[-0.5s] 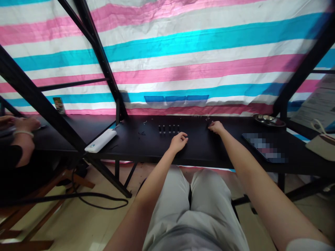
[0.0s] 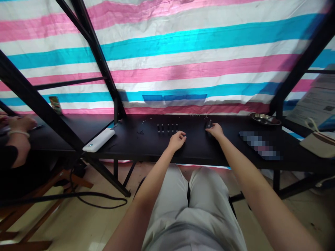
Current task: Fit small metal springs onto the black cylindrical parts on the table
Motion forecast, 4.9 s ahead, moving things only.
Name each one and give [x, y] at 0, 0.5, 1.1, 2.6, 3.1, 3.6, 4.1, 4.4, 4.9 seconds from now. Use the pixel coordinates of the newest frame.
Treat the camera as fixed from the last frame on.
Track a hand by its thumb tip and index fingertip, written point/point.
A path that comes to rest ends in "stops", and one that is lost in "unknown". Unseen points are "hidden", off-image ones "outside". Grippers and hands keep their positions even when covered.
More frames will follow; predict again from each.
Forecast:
black cylindrical part: [177, 127] [177, 127] [178, 128] [195, 129] [194, 133] [194, 132] [194, 131] [191, 133] [191, 135]
left hand: [185, 138]/[185, 136] [179, 133]/[174, 123] [185, 132]/[181, 126] [191, 130]/[190, 132] [193, 133]/[191, 131] [192, 131]/[190, 132] [187, 127]/[188, 134] [185, 127]/[185, 131] [191, 131]/[189, 134]
right hand: [206, 130]/[211, 125] [199, 134]/[203, 132] [199, 135]/[200, 132] [200, 130]/[199, 129] [198, 130]/[198, 131] [198, 130]/[197, 130] [198, 131]/[196, 129] [194, 135]/[192, 135] [193, 136]/[190, 137]

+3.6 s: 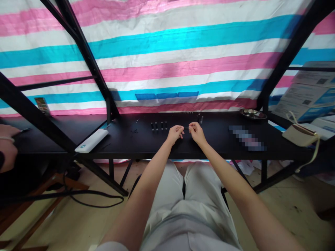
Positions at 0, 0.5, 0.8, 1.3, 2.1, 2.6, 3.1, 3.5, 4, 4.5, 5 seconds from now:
black cylindrical part: [186, 128] [186, 128] [183, 130] [183, 131] [198, 123] [198, 122] [199, 123] [201, 122] stops
left hand: [184, 128]/[183, 129] [179, 124]/[180, 131] [177, 124]/[178, 128] [184, 128]/[182, 131] [180, 129]/[181, 132] stops
right hand: [190, 127]/[189, 126] [189, 127]/[188, 126] [186, 132]/[184, 132] [185, 133]/[183, 133] [197, 124]/[198, 125] [198, 124]/[198, 126] [198, 125]/[199, 126] [201, 125]/[201, 127] [200, 125]/[203, 125] [203, 129]/[203, 128] [197, 131]/[195, 130]

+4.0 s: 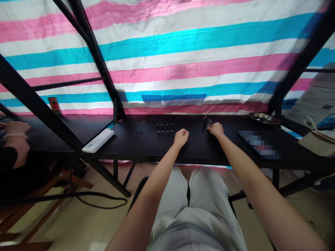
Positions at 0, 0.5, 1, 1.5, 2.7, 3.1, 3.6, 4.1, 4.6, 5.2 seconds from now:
black cylindrical part: [172, 128] [172, 128] [172, 128] [172, 127] [180, 131] [189, 132] stops
left hand: [188, 133]/[188, 136] [188, 133]/[188, 136] [186, 134]/[187, 135] [177, 129]/[171, 122] [182, 128]/[182, 129] [186, 131]/[187, 129] [187, 129]/[188, 130] [187, 128]/[187, 129] [185, 128]/[185, 132] [183, 129]/[184, 132]
right hand: [207, 128]/[210, 128] [211, 132]/[210, 131] [204, 134]/[202, 133] [200, 134]/[201, 135] [199, 134]/[199, 134] [193, 133]/[192, 134] stops

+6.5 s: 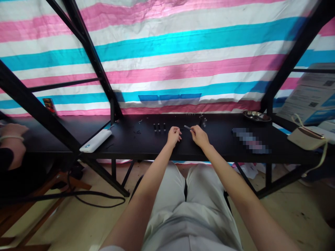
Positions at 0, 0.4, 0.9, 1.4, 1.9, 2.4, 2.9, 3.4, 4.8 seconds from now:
black cylindrical part: [187, 128] [185, 132] [200, 126] [200, 126] [203, 127] [205, 125] stops
left hand: [180, 128]/[179, 129] [185, 131]/[184, 131] [182, 132]/[181, 130] [182, 132]/[181, 130] [182, 132]/[181, 130] [182, 133]/[181, 130] [183, 133]/[181, 130] [183, 133]/[181, 130] [173, 128]/[163, 122]
right hand: [191, 131]/[189, 130] [188, 135]/[186, 133] [199, 126]/[199, 128] [200, 127]/[201, 128] [203, 128]/[205, 130] [204, 128]/[206, 129] [205, 129]/[207, 129] [204, 129]/[206, 128] [189, 134]/[190, 135]

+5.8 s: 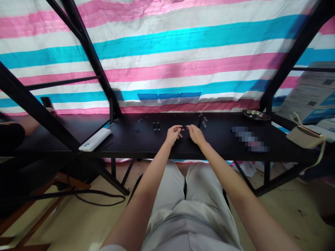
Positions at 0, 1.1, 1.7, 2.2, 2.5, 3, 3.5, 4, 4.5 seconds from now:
black cylindrical part: [184, 128] [185, 128] [184, 128] [184, 128] [183, 130] [183, 130] [197, 127] [199, 125] [201, 126]
left hand: [181, 129]/[182, 126] [181, 128]/[182, 127] [178, 125]/[179, 128] [176, 125]/[176, 129] [178, 126]/[178, 129] [182, 128]/[181, 130] stops
right hand: [189, 127]/[187, 130] [190, 126]/[189, 131] [188, 128]/[187, 131] [187, 130]/[186, 129] [185, 132]/[184, 130] [186, 131]/[184, 131] [196, 127]/[196, 128] [198, 127]/[199, 128] [200, 128]/[201, 128]

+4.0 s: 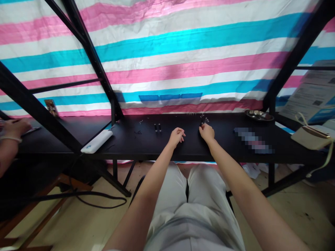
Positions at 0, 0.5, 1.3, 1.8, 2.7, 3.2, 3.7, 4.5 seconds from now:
black cylindrical part: [200, 126] [203, 127] [207, 128] stops
black cylindrical part: [160, 128] [160, 128] [160, 128] [160, 128] [169, 130] [186, 134] stops
left hand: [185, 131]/[183, 132] [184, 131]/[183, 132] [184, 132]/[184, 133] [181, 133]/[181, 130] [167, 129]/[169, 127] [181, 131]/[182, 130] [184, 132]/[183, 131] [188, 136]/[189, 135]
right hand: [200, 128]/[200, 128] [202, 129]/[203, 129] [205, 130]/[208, 130] [209, 125]/[210, 127] [199, 130]/[200, 132] [191, 137]/[190, 131] [192, 136]/[191, 135] [190, 137]/[189, 136]

